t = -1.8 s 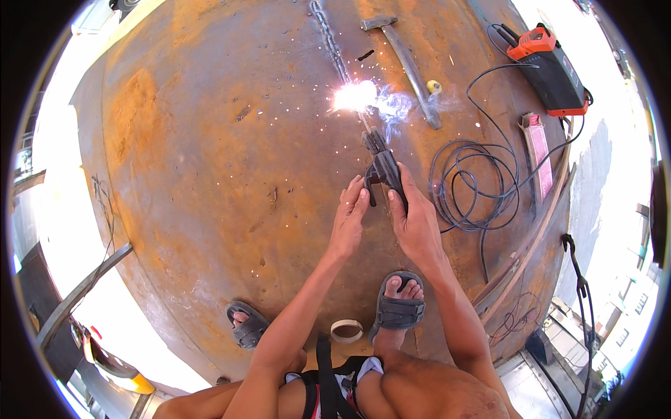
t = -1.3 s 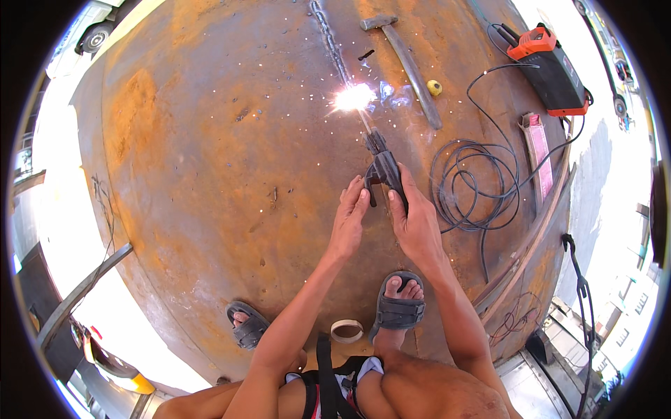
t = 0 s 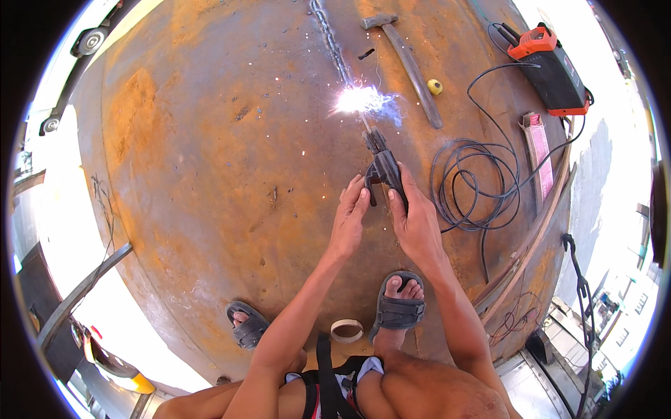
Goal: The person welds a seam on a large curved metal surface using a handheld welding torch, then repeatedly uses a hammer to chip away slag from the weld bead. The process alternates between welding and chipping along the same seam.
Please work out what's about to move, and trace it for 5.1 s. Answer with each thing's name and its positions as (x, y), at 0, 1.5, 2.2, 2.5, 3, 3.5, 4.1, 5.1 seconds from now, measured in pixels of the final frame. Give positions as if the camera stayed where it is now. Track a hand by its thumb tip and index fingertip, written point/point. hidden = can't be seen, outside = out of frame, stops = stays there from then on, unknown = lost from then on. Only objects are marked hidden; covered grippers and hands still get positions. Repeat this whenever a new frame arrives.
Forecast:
black welding electrode holder: (386, 168) (387, 165) (387, 166) (386, 165) (389, 171) (348, 197) (340, 198) (314, 223)
hammer: (408, 63) (408, 63) (408, 63) (408, 63) (408, 63) (408, 63) (402, 61) (429, 133)
left hand: (362, 191)/(367, 177) (362, 188)/(365, 174) (364, 191)/(368, 177) (365, 191)/(368, 176) (371, 192)/(374, 179) (366, 199)/(350, 205) (362, 217)/(324, 201) (329, 230)/(316, 223)
right hand: (392, 192)/(401, 165) (392, 190)/(402, 161) (392, 191)/(403, 163) (393, 191)/(402, 162) (395, 198)/(408, 167) (386, 238)/(388, 199) (412, 101)/(422, 73) (432, 170)/(429, 170)

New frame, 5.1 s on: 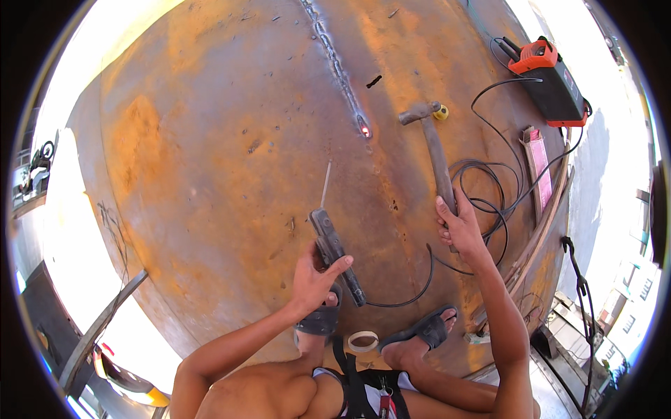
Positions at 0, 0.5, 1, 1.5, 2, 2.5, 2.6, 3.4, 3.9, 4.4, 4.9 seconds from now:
black welding electrode holder: (332, 249) (335, 260) (327, 263) (331, 262) (325, 262) (324, 260) (326, 259) (345, 242) (372, 194) (381, 200) (381, 195)
hammer: (437, 162) (394, 155) (395, 150) (397, 157) (402, 148) (408, 153) (415, 149) (428, 150) (438, 160) stops
left hand: (347, 256)/(333, 248) (348, 262)/(334, 258) (343, 263)/(330, 261) (343, 264)/(330, 261) (338, 263)/(326, 258) (339, 261)/(326, 257) (339, 261)/(326, 257) (362, 244)/(344, 237) (388, 202)/(363, 204) (377, 215)/(360, 194) (380, 214)/(361, 190)
right hand: (439, 195)/(436, 193) (398, 194)/(403, 208) (407, 184)/(412, 200) (397, 193)/(405, 202) (400, 189)/(407, 200) (411, 186)/(417, 201) (410, 187)/(415, 202) (435, 170)/(428, 188) (381, 238)/(390, 196) (383, 220)/(397, 188) (385, 217)/(398, 189)

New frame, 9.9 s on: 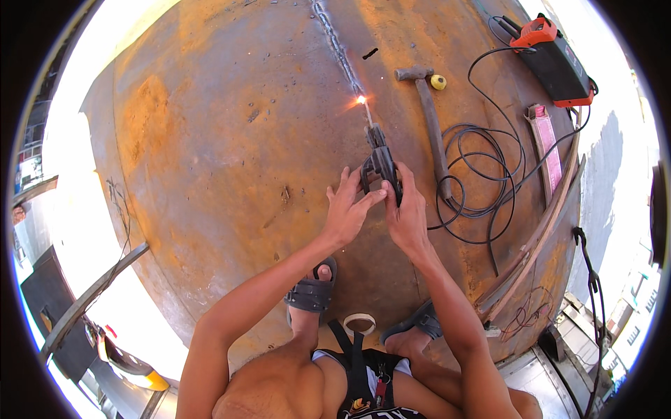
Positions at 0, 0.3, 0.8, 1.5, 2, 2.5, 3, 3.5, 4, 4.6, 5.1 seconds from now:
black welding electrode holder: (383, 162) (383, 162) (381, 160) (379, 159) (383, 161) (383, 160) (380, 159) (378, 158) (380, 159) (326, 204) (335, 223)
left hand: (380, 190)/(369, 167) (382, 190)/(371, 165) (379, 189)/(367, 165) (379, 189)/(368, 164) (381, 192)/(367, 165) (381, 191)/(366, 163) (379, 190)/(366, 166) (378, 190)/(367, 167) (377, 189)/(365, 166) (340, 201)/(327, 205) (351, 223)/(336, 222)
right hand: (386, 183)/(396, 160) (385, 183)/(393, 161) (385, 180)/(392, 157) (384, 181)/(393, 156) (385, 183)/(393, 160) (384, 180)/(392, 158) (382, 180)/(390, 157) (382, 179)/(390, 157) (382, 178)/(390, 156) (361, 224)/(371, 195) (428, 150)/(435, 138)

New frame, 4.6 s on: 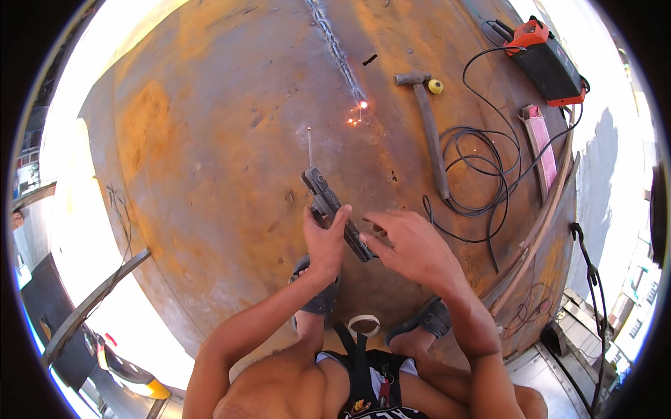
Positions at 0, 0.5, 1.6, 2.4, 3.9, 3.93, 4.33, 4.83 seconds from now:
black welding electrode holder: (331, 206) (340, 225) (336, 224) (343, 220) (347, 232) (346, 232) (352, 227) (353, 225)
hammer: (431, 129) (429, 126) (415, 134) (409, 141) (415, 135) (415, 133) (420, 113) (442, 113)
left hand: (346, 203)/(332, 208) (356, 224)/(341, 224) (350, 220)/(337, 222) (356, 217)/(341, 220) (360, 230)/(346, 232) (360, 231)/(347, 233) (363, 225)/(348, 227) (367, 225)/(349, 227)
right hand: (367, 224)/(376, 196) (428, 152)/(435, 141) (423, 174)/(434, 158) (417, 171)/(426, 158) (422, 163)/(430, 162) (421, 162)/(430, 161) (428, 144)/(430, 143) (438, 149)/(444, 145)

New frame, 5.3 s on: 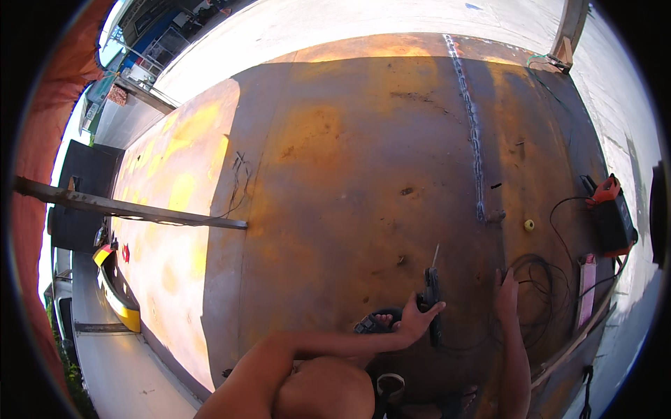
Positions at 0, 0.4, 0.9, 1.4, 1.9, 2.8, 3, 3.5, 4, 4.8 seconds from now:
black welding electrode holder: (433, 300) (418, 303) (414, 302) (415, 302) (415, 303) (417, 305) (414, 303) (421, 305) (428, 298) (433, 278)
hammer: (502, 251) (498, 245) (529, 226) (530, 233) (502, 248) (491, 263) (498, 261) (501, 275) (516, 254) (502, 253)
left hand: (443, 297)/(427, 296) (430, 304)/(419, 303) (425, 302)/(413, 301) (426, 303)/(414, 302) (425, 303)/(414, 303) (429, 305)/(417, 305) (423, 307)/(412, 307) (431, 304)/(419, 305) (439, 301)/(426, 298) (446, 277)/(433, 277)
right hand: (499, 271)/(509, 270) (492, 266)/(495, 276) (509, 247)/(512, 255) (506, 256)/(511, 260) (487, 268)/(495, 272) (493, 282)/(501, 284) (491, 287)/(499, 288) (494, 290)/(501, 291) (514, 272)/(520, 274) (503, 284)/(510, 267)

